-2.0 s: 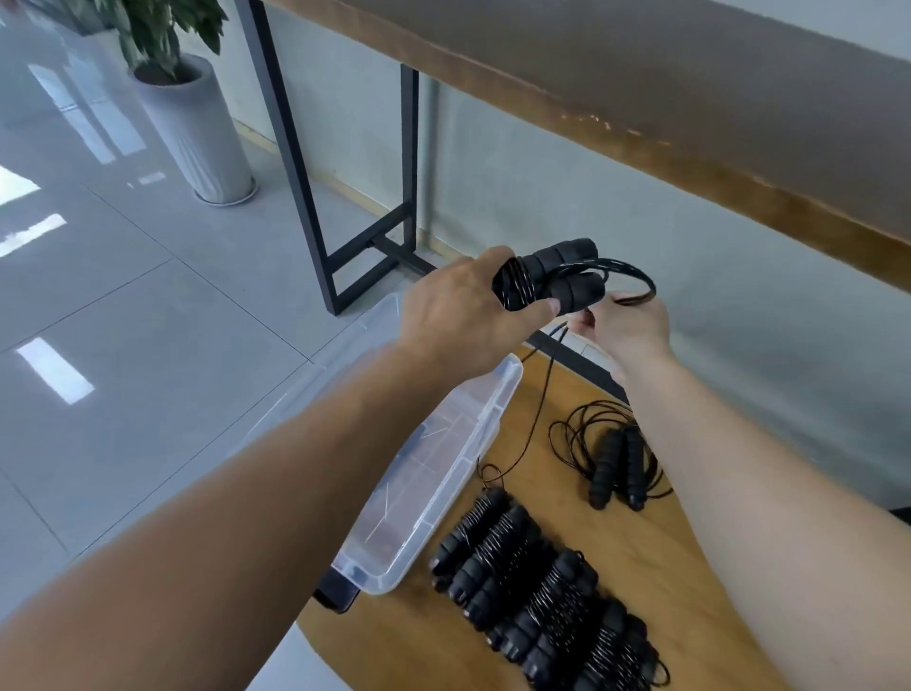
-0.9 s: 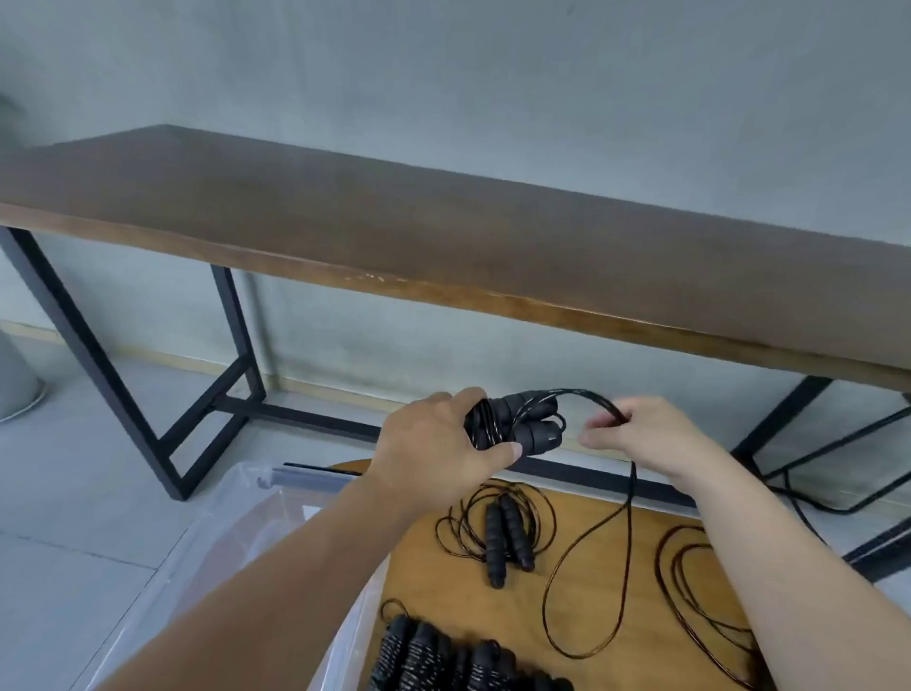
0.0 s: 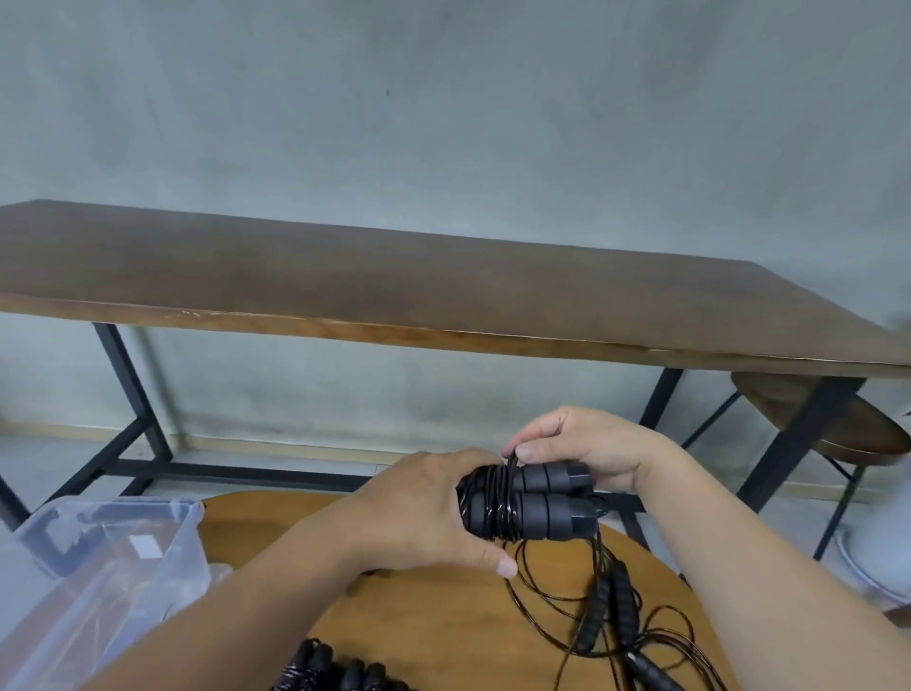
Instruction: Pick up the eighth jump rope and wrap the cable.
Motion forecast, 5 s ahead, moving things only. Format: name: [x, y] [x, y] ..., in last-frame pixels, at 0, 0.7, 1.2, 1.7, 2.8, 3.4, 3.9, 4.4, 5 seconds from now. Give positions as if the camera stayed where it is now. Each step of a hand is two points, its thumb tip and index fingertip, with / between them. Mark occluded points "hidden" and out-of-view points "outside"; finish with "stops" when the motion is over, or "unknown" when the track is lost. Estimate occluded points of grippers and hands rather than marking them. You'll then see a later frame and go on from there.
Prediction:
black jump rope with foam handles: [510, 502] [467, 427] [424, 493] [388, 506] [394, 433] [425, 490] [444, 510] [433, 454] [427, 466]
left hand: [522, 567]/[518, 468] [480, 458]/[459, 413] [415, 519]/[415, 476] [370, 542]/[393, 499] [393, 462]/[389, 424] [411, 512]/[413, 477] [428, 547]/[458, 503] [432, 495]/[445, 439] [420, 479]/[429, 417]
right hand: [513, 458]/[500, 461] [491, 466]/[476, 499] [433, 493]/[434, 491] [389, 478]/[402, 470] [417, 462]/[425, 491] [433, 482]/[443, 474] [450, 460]/[463, 475] [461, 460]/[460, 482] [459, 508]/[472, 525]

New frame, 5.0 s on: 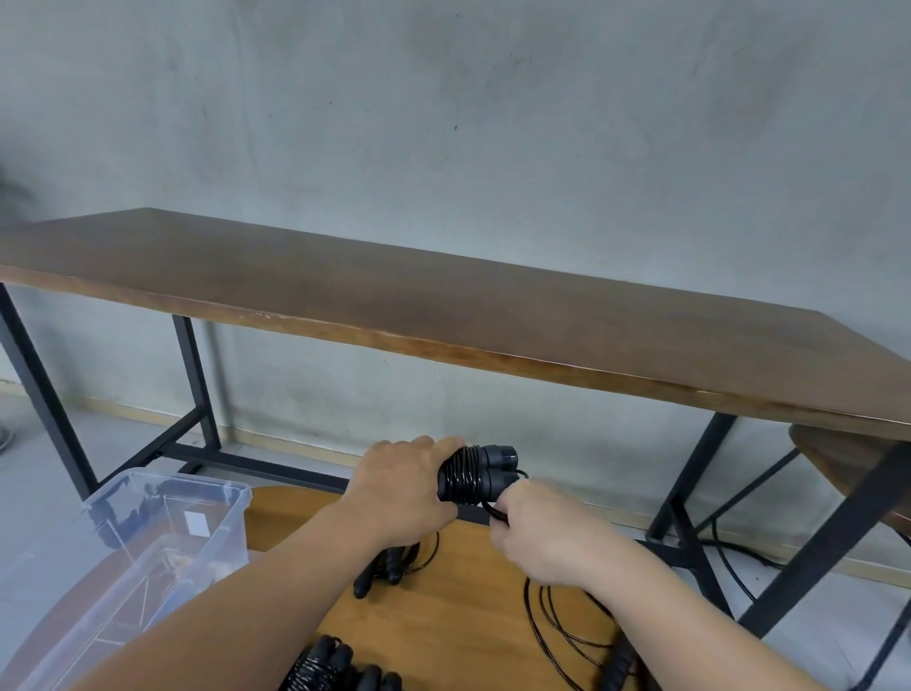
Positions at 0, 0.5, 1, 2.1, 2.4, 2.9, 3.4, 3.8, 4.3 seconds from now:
black jump rope with foam handles: [465, 476] [478, 520] [489, 519] [480, 472] [474, 474] [469, 484] [479, 490] [489, 488] [487, 485]
left hand: [458, 487]/[471, 430] [450, 525]/[486, 489] [516, 573]/[511, 508] [507, 454]/[500, 441] [492, 442]/[486, 450] [484, 438]/[485, 460] [496, 442]/[496, 463] [514, 453]/[502, 462] [515, 462]/[501, 461]
right hand: [493, 520]/[504, 539] [490, 507]/[504, 501] [497, 498]/[507, 491] [523, 468]/[500, 463] [519, 463]/[524, 438] [539, 440]/[552, 422] [525, 470]/[533, 439] [533, 461]/[526, 444] [533, 441]/[563, 410]

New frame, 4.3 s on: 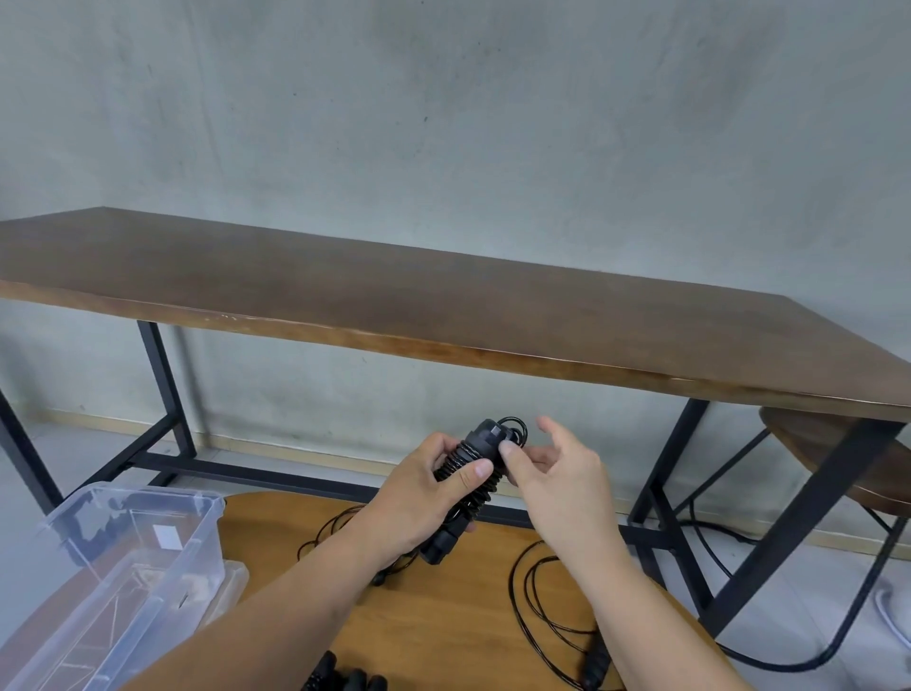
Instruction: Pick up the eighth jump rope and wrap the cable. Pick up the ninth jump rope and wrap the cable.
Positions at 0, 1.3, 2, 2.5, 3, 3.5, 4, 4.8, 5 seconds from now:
black jump rope with foam handles: [463, 484] [462, 486] [465, 471] [459, 467] [453, 472] [457, 469] [463, 471] [406, 518] [372, 572]
left hand: [490, 460]/[476, 459] [487, 459]/[472, 458] [494, 461]/[473, 445] [485, 451]/[462, 442] [471, 438]/[459, 443] [472, 477]/[455, 428] [480, 483]/[461, 436] [395, 500]/[395, 485] [359, 552]/[360, 544]
right hand: [508, 438]/[537, 404] [513, 443]/[490, 449] [512, 435]/[492, 427] [497, 449]/[496, 486] [475, 452]/[498, 488] [474, 433]/[478, 475] [512, 443]/[489, 462] [420, 506]/[413, 523] [390, 561]/[384, 568]

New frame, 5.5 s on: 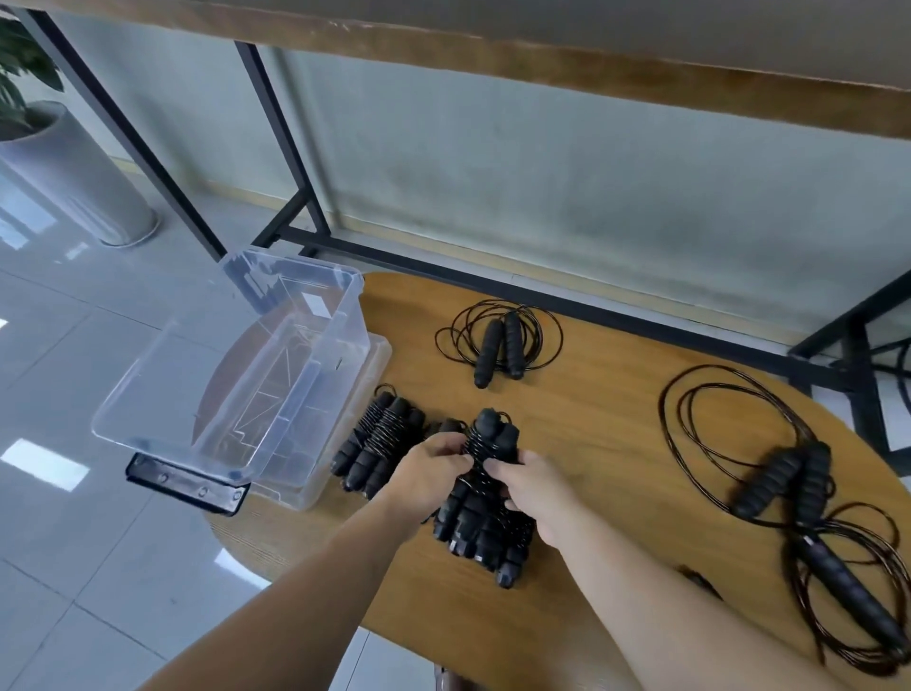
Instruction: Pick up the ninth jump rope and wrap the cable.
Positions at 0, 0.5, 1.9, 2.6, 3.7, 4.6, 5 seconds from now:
black jump rope with foam handles: [480, 470] [470, 489] [469, 456] [469, 456] hidden hidden hidden
black jump rope with foam handles: [500, 343] [500, 343] [508, 321] [508, 278] outside outside outside
left hand: [469, 453]/[469, 433] [467, 473]/[466, 456] [493, 343]/[477, 349] [501, 304]/[501, 303] [805, 250]/[773, 242] outside outside/[895, 246]
right hand: [482, 457]/[488, 462] [474, 471]/[482, 483] [507, 336]/[521, 339] [510, 327]/[502, 327] outside/[824, 277] outside/[846, 260] outside/[875, 237]

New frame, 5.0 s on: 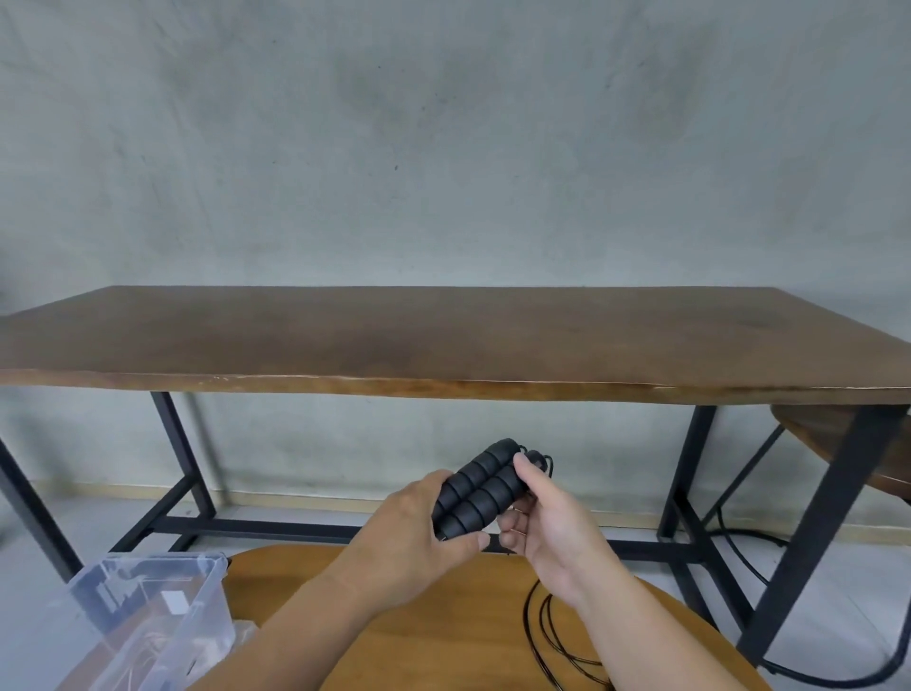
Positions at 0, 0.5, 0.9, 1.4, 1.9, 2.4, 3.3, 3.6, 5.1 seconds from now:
black jump rope with foam handles: [483, 492] [482, 426] [457, 369] [473, 408] [442, 412] [473, 503] [412, 453] [409, 494] [416, 504]
left hand: [491, 529]/[474, 486] [473, 458]/[466, 444] [456, 391]/[450, 404] [472, 420]/[473, 429] [448, 451]/[440, 424] [449, 556]/[468, 486] [407, 494]/[403, 422] [406, 530]/[418, 458] [394, 520]/[386, 485]
right hand: [509, 456]/[494, 476] [565, 394]/[525, 413] [507, 420]/[478, 453] [469, 432]/[465, 506] [480, 498]/[505, 528] [436, 452]/[446, 435] [408, 520]/[417, 560] [416, 477]/[427, 504] [409, 545]/[425, 575]

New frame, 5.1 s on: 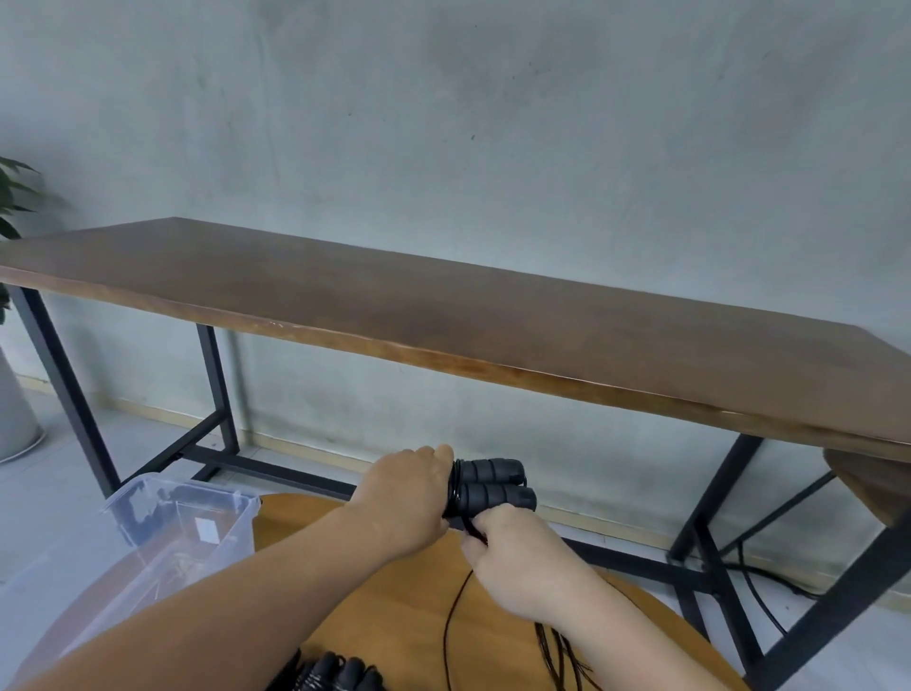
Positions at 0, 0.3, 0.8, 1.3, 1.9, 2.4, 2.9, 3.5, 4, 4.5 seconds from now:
black jump rope with foam handles: [473, 489] [478, 509] [517, 548] [510, 460] [500, 483] [522, 529] [522, 479] [510, 453] [489, 414] [466, 387]
left hand: [445, 499]/[441, 463] [445, 506]/[452, 481] [478, 546]/[491, 529] [483, 499]/[490, 477] [456, 482]/[469, 448] [477, 528]/[512, 504] [488, 519]/[510, 490] [476, 480]/[493, 447] [454, 435]/[461, 402] [432, 409]/[435, 365]
right hand: [463, 530]/[476, 562] [498, 528]/[502, 543] [515, 489]/[525, 490] [522, 480]/[500, 503] [512, 523]/[527, 552] [527, 488]/[532, 490] [541, 471]/[527, 480] [523, 491]/[501, 508] [512, 455]/[491, 456] [490, 414]/[473, 419]

